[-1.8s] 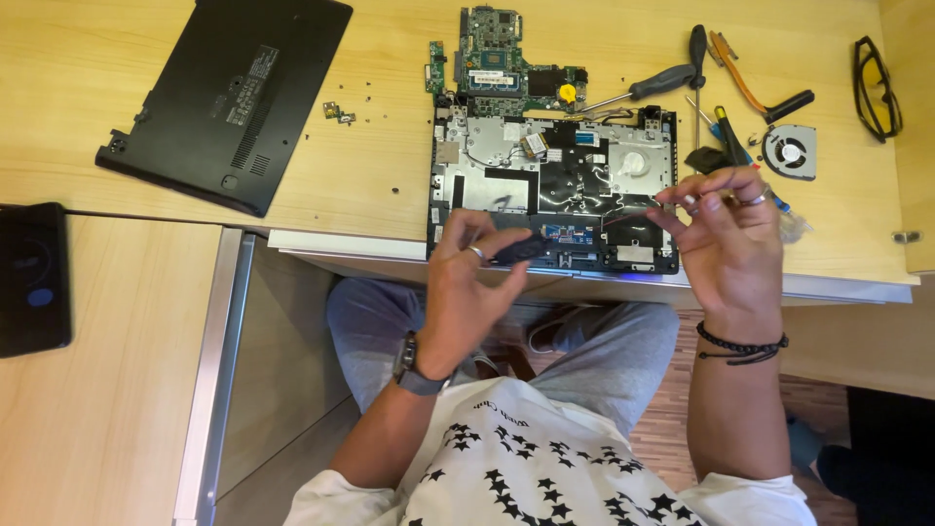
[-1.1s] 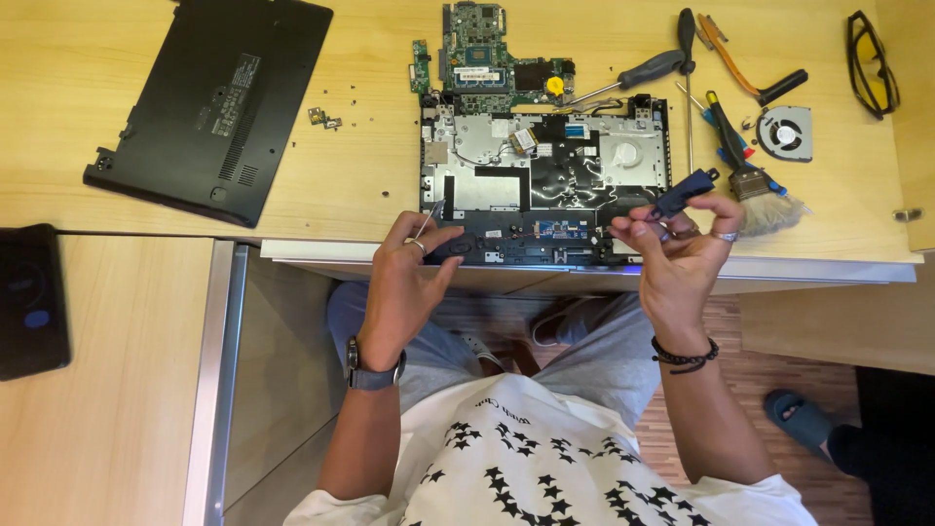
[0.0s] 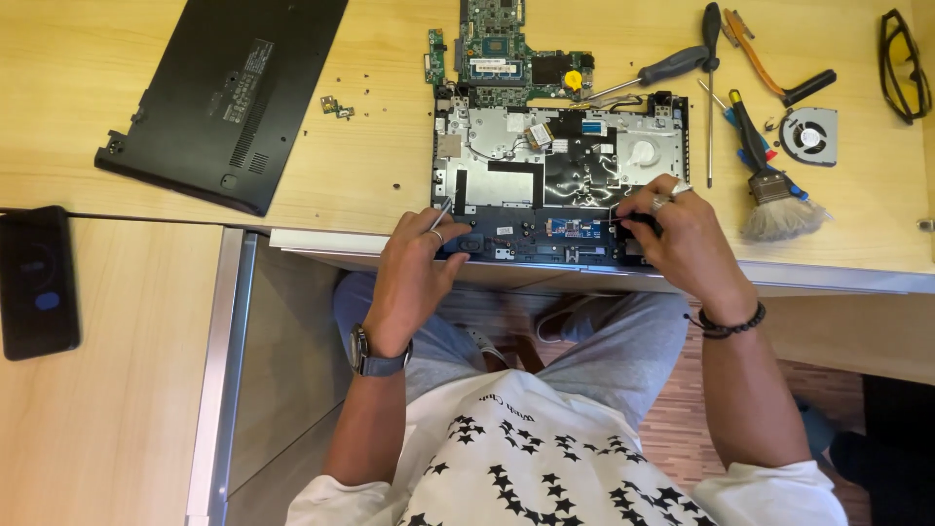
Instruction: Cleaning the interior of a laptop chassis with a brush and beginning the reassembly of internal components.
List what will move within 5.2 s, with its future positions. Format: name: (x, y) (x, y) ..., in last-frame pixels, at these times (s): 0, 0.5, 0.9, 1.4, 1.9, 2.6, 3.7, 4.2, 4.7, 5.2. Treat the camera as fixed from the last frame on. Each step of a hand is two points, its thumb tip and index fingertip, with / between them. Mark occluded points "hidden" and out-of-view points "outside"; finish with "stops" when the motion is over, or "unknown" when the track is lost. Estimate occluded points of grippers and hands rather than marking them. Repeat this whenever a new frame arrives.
black laptop speaker module: (640, 224) (669, 241) (664, 246) (649, 248) (640, 246) (664, 242) stops
right hand: (629, 224)/(618, 216) (660, 252)/(632, 239) (647, 259)/(632, 238) (640, 261)/(627, 241) (632, 252)/(622, 232) (656, 245)/(648, 225) stops

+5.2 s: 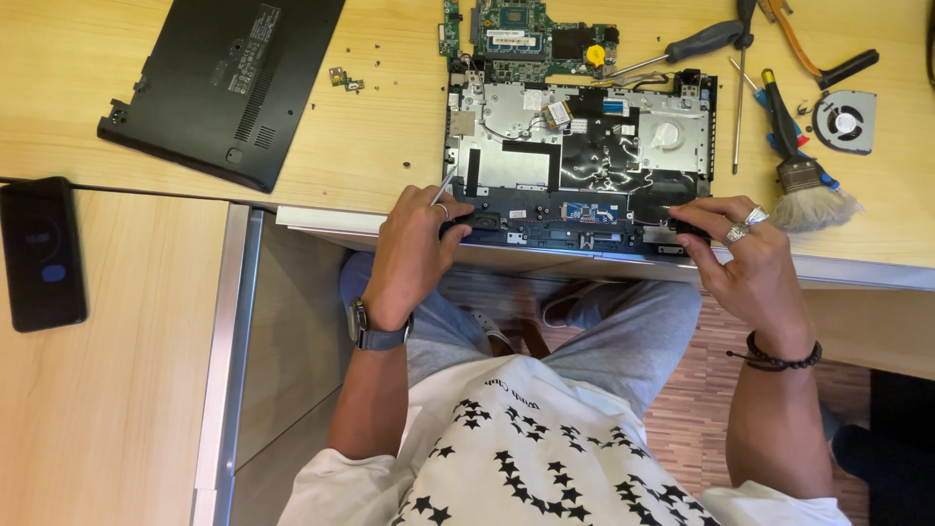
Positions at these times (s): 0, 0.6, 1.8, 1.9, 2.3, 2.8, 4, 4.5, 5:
silver metal bracket frame: (441, 188) (440, 187) (528, 222) (517, 214) (544, 228) (539, 233) (586, 283) (580, 279) (585, 286)
black laptop speaker module: (481, 222) (480, 222) (516, 247) hidden hidden hidden hidden hidden hidden
black laptop speaker module: (690, 229) (688, 224) (578, 257) (558, 288) (553, 328) (577, 331) (695, 255) hidden hidden
left hand: (465, 226)/(469, 206) (466, 231)/(470, 206) (566, 295)/(549, 200) (543, 268)/(527, 162) (556, 274)/(547, 167) (549, 259)/(535, 161) (585, 332)/(590, 211) (578, 320)/(587, 211) (575, 327)/(600, 217)
right hand: (681, 233)/(674, 211) (681, 226)/(673, 205) (570, 262)/(573, 256) (560, 289)/(567, 283) (552, 335)/(586, 334) (570, 333)/(579, 330) (727, 207)/(689, 230) (605, 311)/(616, 288) (600, 309)/(611, 294)

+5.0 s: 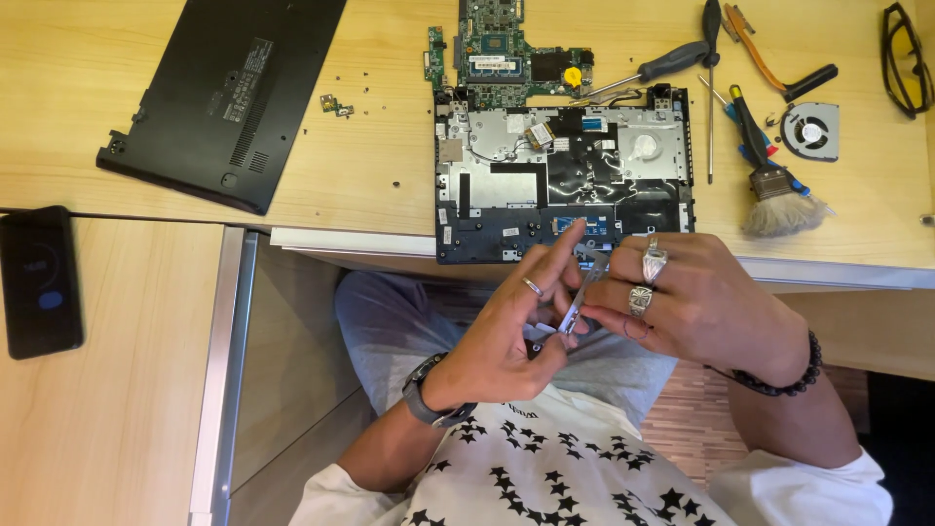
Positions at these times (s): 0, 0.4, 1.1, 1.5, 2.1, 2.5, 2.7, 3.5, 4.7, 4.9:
silver metal bracket frame: (570, 292) (573, 311) (584, 329) (593, 315) (595, 318) (601, 321) (573, 307) (580, 303) (616, 265) (614, 264)
black laptop speaker module: hidden hidden hidden hidden (542, 362) (532, 354) (526, 348) (506, 330) (529, 308) (533, 305)
black laptop speaker module: hidden hidden hidden hidden hidden (735, 307) (679, 276) (703, 308) (648, 262) (659, 241)
left hand: (563, 332)/(580, 225) (560, 333)/(596, 236) (565, 348)/(606, 257) (576, 339)/(604, 262) (576, 340)/(607, 271) (577, 345)/(604, 273) (570, 333)/(576, 237) (560, 312)/(532, 233) (559, 289)/(564, 275) (556, 284)/(568, 269)
right hand: (586, 313)/(595, 299) (599, 310)/(592, 307) (656, 316)/(616, 299) (641, 325)/(614, 318) (667, 321)/(638, 310) (670, 324)/(646, 311) (633, 302)/(621, 283) (633, 304)/(640, 297) (618, 255)/(641, 215) (606, 252)/(637, 223)

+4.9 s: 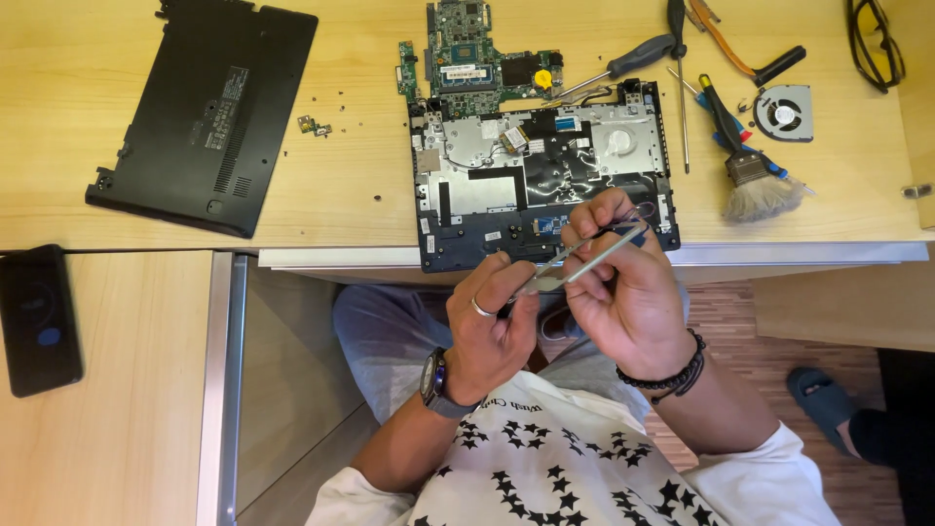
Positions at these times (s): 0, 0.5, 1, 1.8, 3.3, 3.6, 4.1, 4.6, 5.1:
silver metal bracket frame: (583, 260) (581, 264) (560, 237) (546, 223) (550, 229) (546, 230) (537, 231) stops
black laptop speaker module: (505, 307) (505, 308) (492, 279) (489, 254) (469, 254) (466, 256) (461, 249) stops
black laptop speaker module: (625, 234) (616, 243) (626, 243) (615, 239) (596, 239) (591, 238) (581, 237) stops
left hand: (526, 284)/(538, 269) (527, 284)/(536, 268) (520, 258)/(529, 255) (502, 241)/(501, 239) (474, 253)/(477, 236) (480, 268)/(482, 246) (462, 259)/(464, 239) stops
right hand: (576, 249)/(603, 219) (561, 265)/(605, 231) (593, 231)/(610, 216) (567, 242)/(569, 193) (561, 258)/(558, 210) (559, 254)/(554, 208) (550, 255)/(547, 214) stops

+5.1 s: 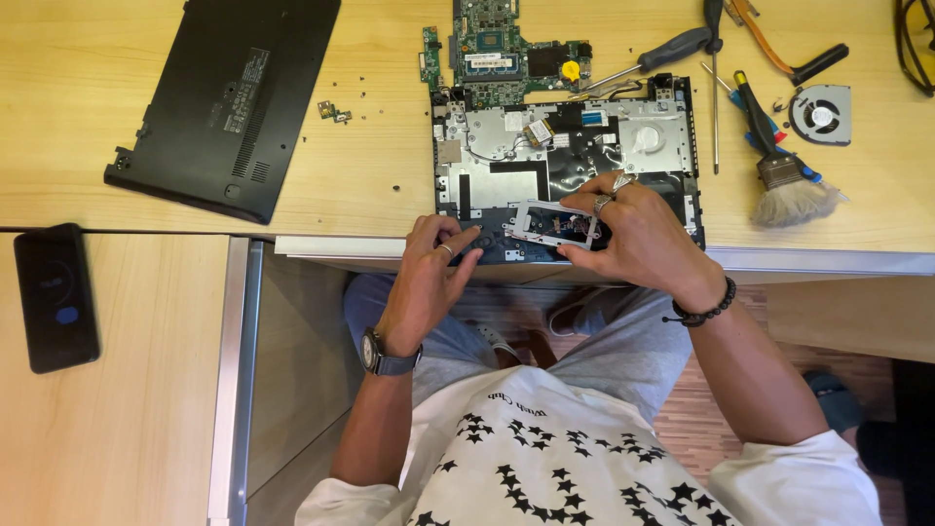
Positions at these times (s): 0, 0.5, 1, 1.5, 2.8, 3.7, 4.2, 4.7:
silver metal bracket frame: (555, 225) (560, 225) (555, 233) (559, 228) (560, 227) (563, 226) (575, 225) (580, 220)
left hand: (477, 251)/(478, 233) (481, 254)/(484, 235) (494, 256)/(495, 239) (497, 259)/(490, 229) (509, 251)/(503, 235) (513, 259)/(509, 239) (478, 260)/(479, 237) (476, 262)/(475, 243)
right hand: (566, 250)/(568, 210) (572, 248)/(574, 209) (561, 250)/(565, 215) (563, 247)/(568, 211) (561, 247)/(568, 210) (572, 244)/(574, 210) (572, 246)/(576, 205) (498, 256)/(497, 243)

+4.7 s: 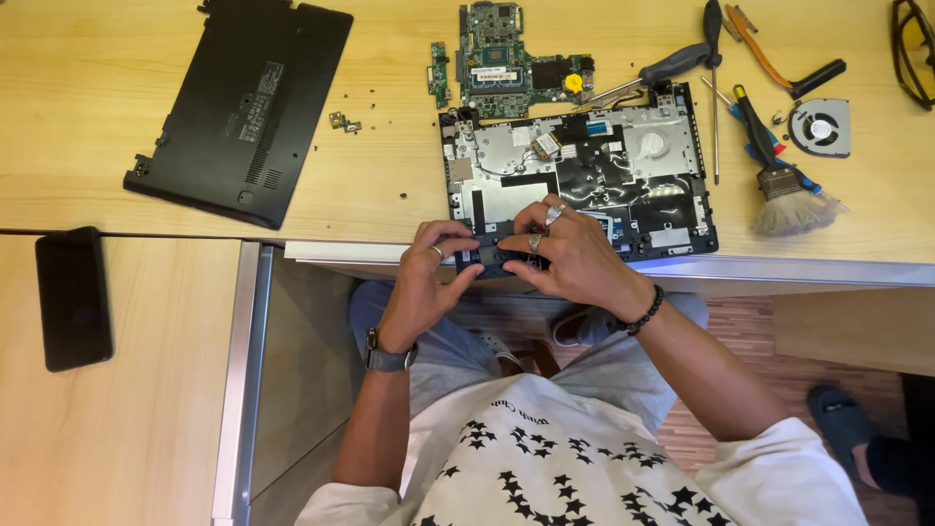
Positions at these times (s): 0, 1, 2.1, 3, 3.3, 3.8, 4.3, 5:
black laptop speaker module: (488, 256) (485, 251) (484, 252) (506, 262) (498, 252) (493, 247) (512, 245) (512, 245)
left hand: (482, 267)/(481, 248) (471, 267)/(471, 250) (472, 261)/(477, 251) (532, 278)/(525, 220) (513, 275)/(510, 220) (515, 260)/(511, 216) (534, 245)/(536, 223) (538, 246)/(542, 220)
right hand: (503, 261)/(502, 248) (508, 257)/(511, 243) (506, 259)/(501, 246) (598, 258)/(605, 221) (598, 251)/(606, 218) (608, 243)/(611, 210) (613, 240)/(615, 207) (617, 243)/(617, 207)

